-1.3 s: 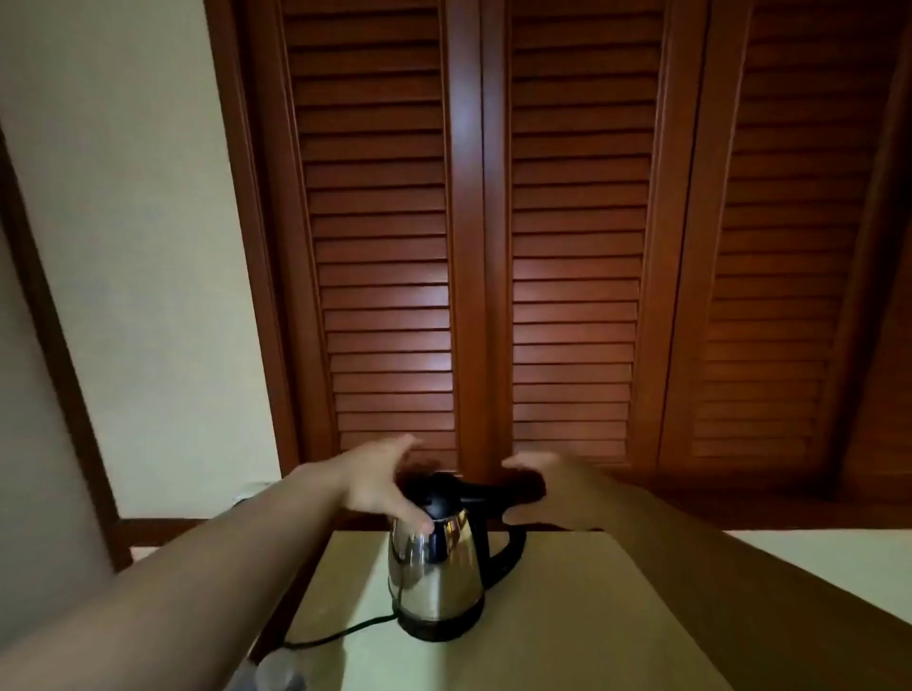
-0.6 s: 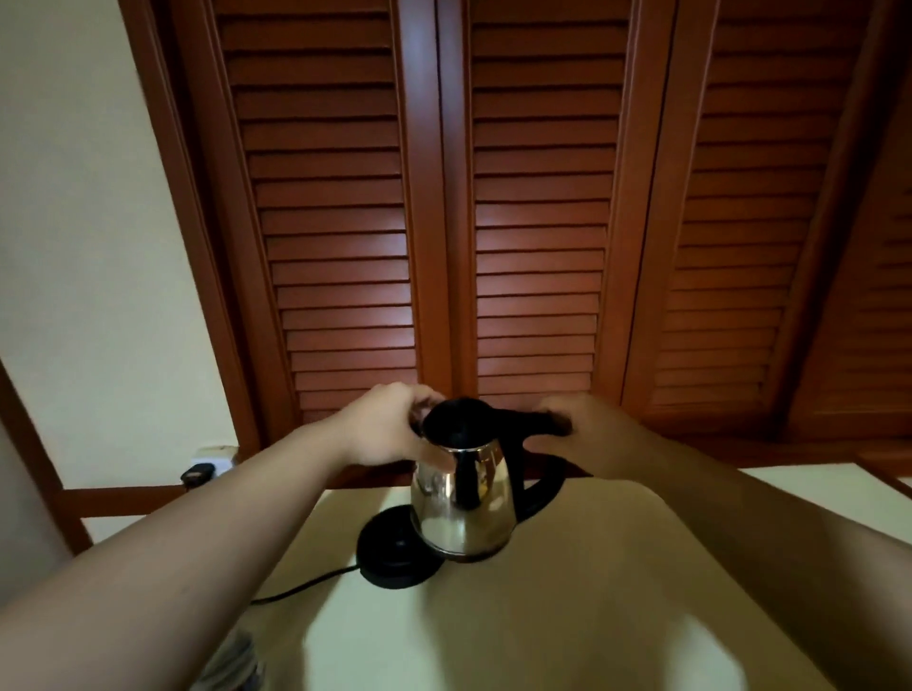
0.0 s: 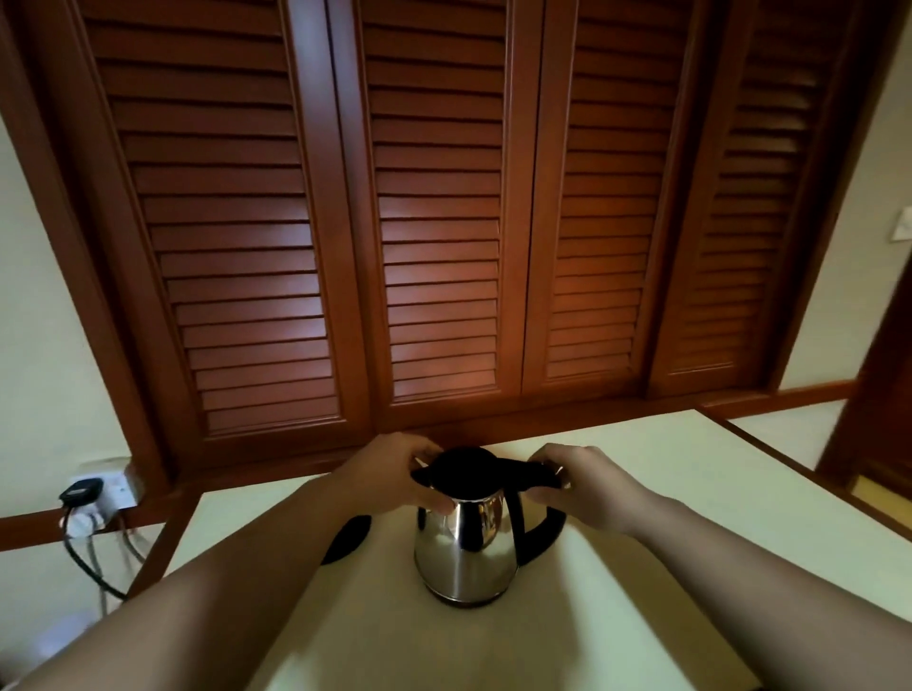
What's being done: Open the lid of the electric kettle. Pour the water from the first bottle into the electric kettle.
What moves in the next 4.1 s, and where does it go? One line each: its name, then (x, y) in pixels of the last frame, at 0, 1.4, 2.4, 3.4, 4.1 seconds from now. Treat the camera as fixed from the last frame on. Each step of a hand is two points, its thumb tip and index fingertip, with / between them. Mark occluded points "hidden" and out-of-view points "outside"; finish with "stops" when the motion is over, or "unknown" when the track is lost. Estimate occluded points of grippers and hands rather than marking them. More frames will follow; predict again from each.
water bottle with blue label: hidden outside outside (429, 594) (438, 575)
white bottle cap: hidden outside (107, 657) (435, 542) (468, 510)
left hand: (451, 507)/(452, 457) outside/(393, 659) outside (448, 635)/(440, 591) (456, 609)/(446, 568)
right hand: (528, 495)/(527, 470) (466, 669)/(467, 625) outside (447, 568)/(417, 556) (476, 532)/(447, 516)

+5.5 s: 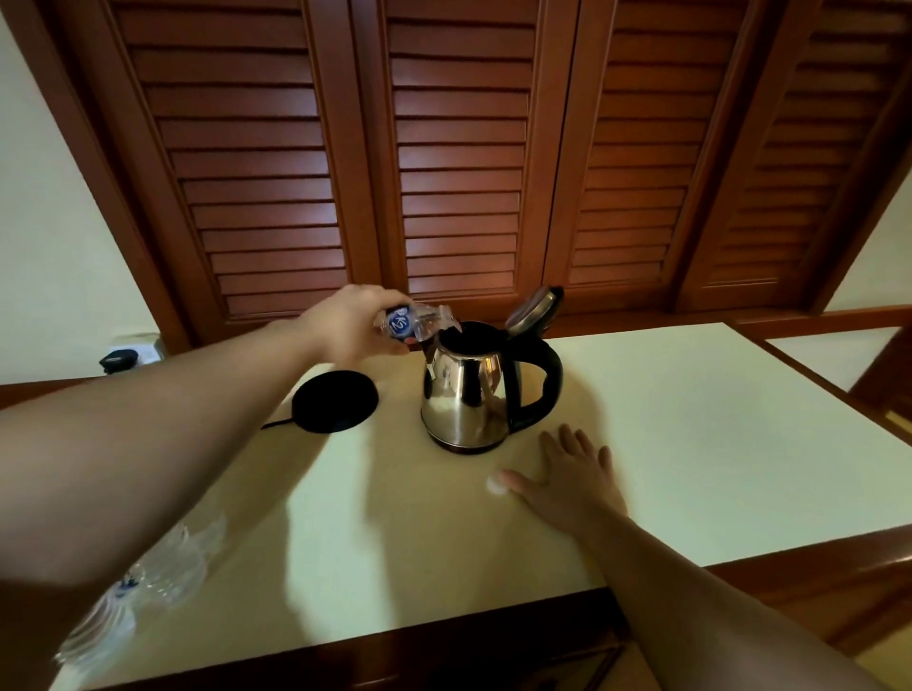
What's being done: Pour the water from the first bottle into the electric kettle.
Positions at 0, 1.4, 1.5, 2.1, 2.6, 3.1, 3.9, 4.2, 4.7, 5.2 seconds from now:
water bottle with blue label: (399, 322) (414, 294) (416, 291) (443, 280) (405, 303) (378, 471) (530, 480) (655, 444) (867, 397) outside
white bottle cap: (496, 484) (496, 484) (496, 484) (496, 484) (496, 484) (465, 437) (587, 457) (697, 428) (896, 364) outside
left hand: (404, 352)/(412, 307) (403, 323)/(428, 281) (406, 322)/(433, 277) (424, 302)/(460, 270) (415, 336)/(410, 292) (406, 492)/(396, 443) (530, 511)/(531, 447) (640, 479)/(630, 421) (750, 445)/(710, 388) (731, 441)/(689, 403)
right hand: (502, 469)/(544, 426) (504, 466)/(544, 425) (502, 466)/(543, 427) (514, 452)/(539, 430) (487, 463)/(512, 453) (460, 440)/(465, 439) (583, 460)/(579, 451) (683, 429)/(678, 427) (848, 370)/(855, 361) (910, 364)/(905, 343)

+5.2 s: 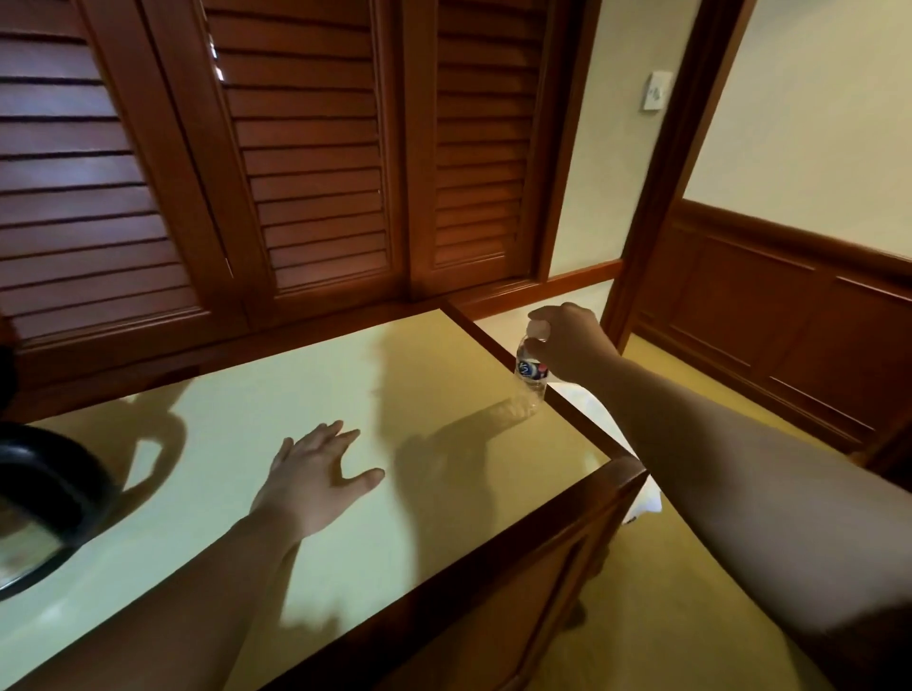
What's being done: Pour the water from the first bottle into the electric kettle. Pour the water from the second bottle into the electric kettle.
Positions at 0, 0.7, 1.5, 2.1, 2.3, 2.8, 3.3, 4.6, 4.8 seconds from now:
white bottle cap: (539, 329) (499, 349) hidden hidden hidden hidden hidden hidden hidden
white bottle cap: hidden hidden hidden outside outside outside outside (60, 627) (60, 627)
left hand: (379, 465)/(356, 424) (142, 590)/(144, 539) outside outside outside outside outside outside outside
right hand: (529, 344)/(530, 321) (225, 547)/(241, 483) outside outside outside outside outside outside/(99, 546) (7, 626)/(113, 532)

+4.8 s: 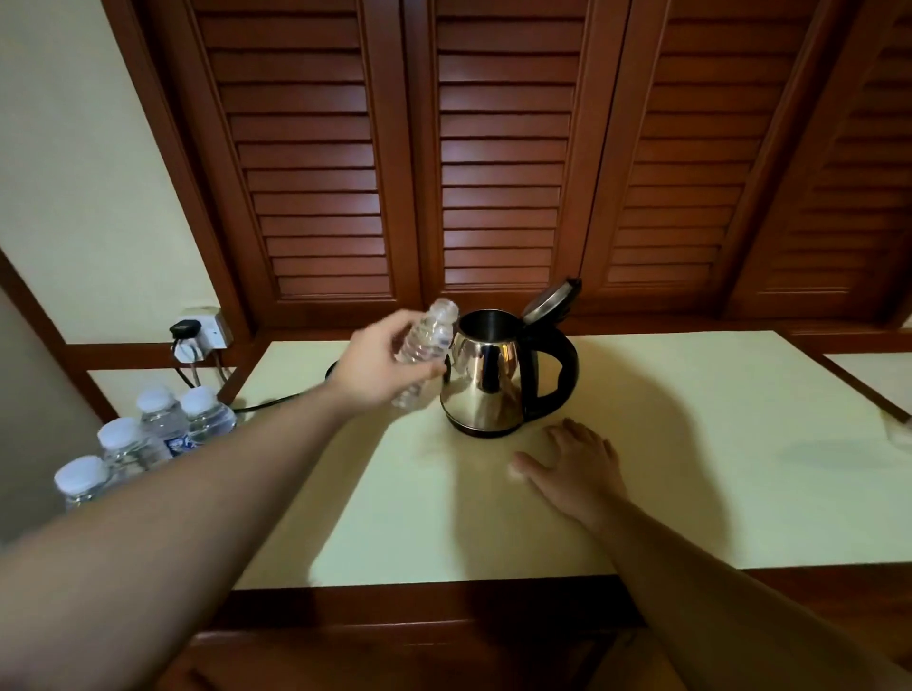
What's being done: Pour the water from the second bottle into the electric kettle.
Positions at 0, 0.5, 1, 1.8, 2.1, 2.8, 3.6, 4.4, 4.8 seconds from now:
clear unlabeled water bottle: (422, 353) (420, 301) (422, 291) (427, 291) (438, 289) (467, 275) (418, 387) (516, 416) (646, 439)
white bottle cap: (516, 472) (516, 472) (516, 472) (516, 472) (516, 472) (516, 472) (511, 408) (573, 405) (698, 438)
left hand: (445, 374)/(435, 329) (425, 329)/(439, 282) (420, 314)/(440, 272) (416, 315)/(442, 276) (423, 310)/(447, 274) (457, 284)/(484, 259) (434, 414)/(426, 368) (529, 449)/(534, 393) (651, 477)/(654, 410)
right hand: (517, 452)/(547, 423) (519, 452)/(549, 421) (520, 450)/(549, 421) (523, 448)/(548, 422) (529, 442)/(545, 427) (528, 441)/(543, 431) (504, 412)/(510, 408) (576, 404)/(575, 402) (701, 407)/(704, 435)

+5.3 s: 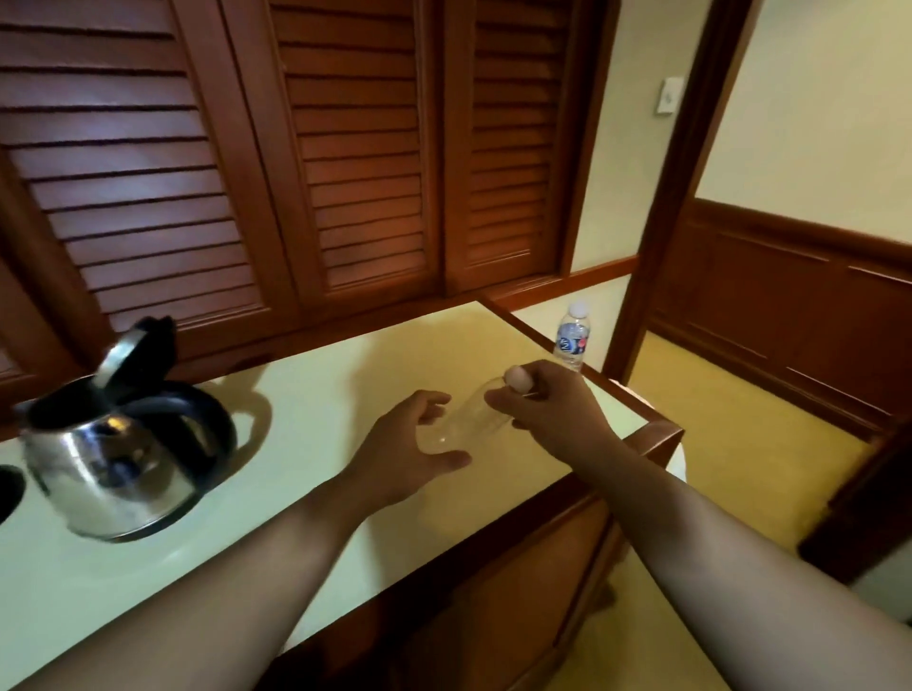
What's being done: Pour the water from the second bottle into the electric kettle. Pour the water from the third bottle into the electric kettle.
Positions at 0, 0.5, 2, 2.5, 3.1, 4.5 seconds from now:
clear unlabeled water bottle: (475, 416) (609, 363) hidden hidden hidden hidden
white bottle cap: (519, 379) (618, 326) hidden hidden hidden hidden
left hand: (471, 453)/(451, 396) (485, 447)/(460, 410) outside outside outside outside
right hand: (488, 392)/(504, 381) (605, 341)/(622, 328) outside outside outside outside

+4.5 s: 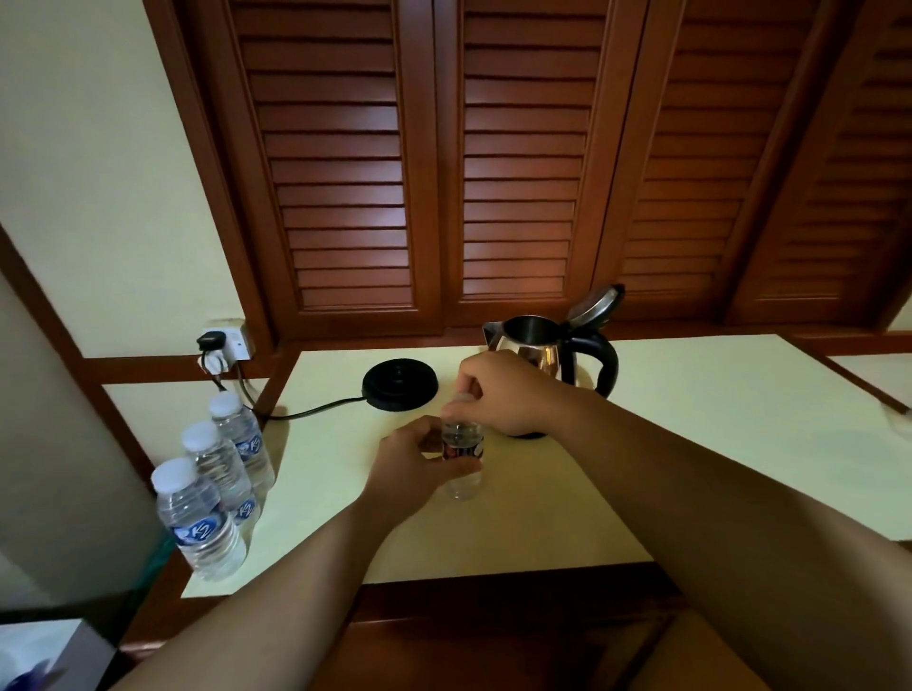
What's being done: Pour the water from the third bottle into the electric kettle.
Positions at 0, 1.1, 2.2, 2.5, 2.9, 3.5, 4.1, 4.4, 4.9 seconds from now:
water bottle with blue and red label: (462, 449) (481, 420) (477, 314) (482, 306) (489, 306) (508, 301) (513, 285) (481, 303) (483, 386)
white bottle cap: (463, 402) (564, 456) hidden hidden hidden hidden hidden hidden (541, 375)
left hand: (478, 468)/(460, 437) (505, 435)/(485, 406) (468, 335)/(481, 307) (474, 330)/(493, 297) (476, 327)/(495, 289) (494, 319)/(511, 283) (498, 301)/(517, 266) (485, 334)/(479, 292) (490, 416)/(485, 368)
right hand: (442, 412)/(460, 400) (567, 446)/(590, 418) (568, 443)/(584, 417) (568, 444)/(584, 418) (567, 444)/(583, 418) (567, 443)/(584, 420) (566, 440)/(574, 428) (553, 445)/(569, 452) (541, 376)/(534, 365)

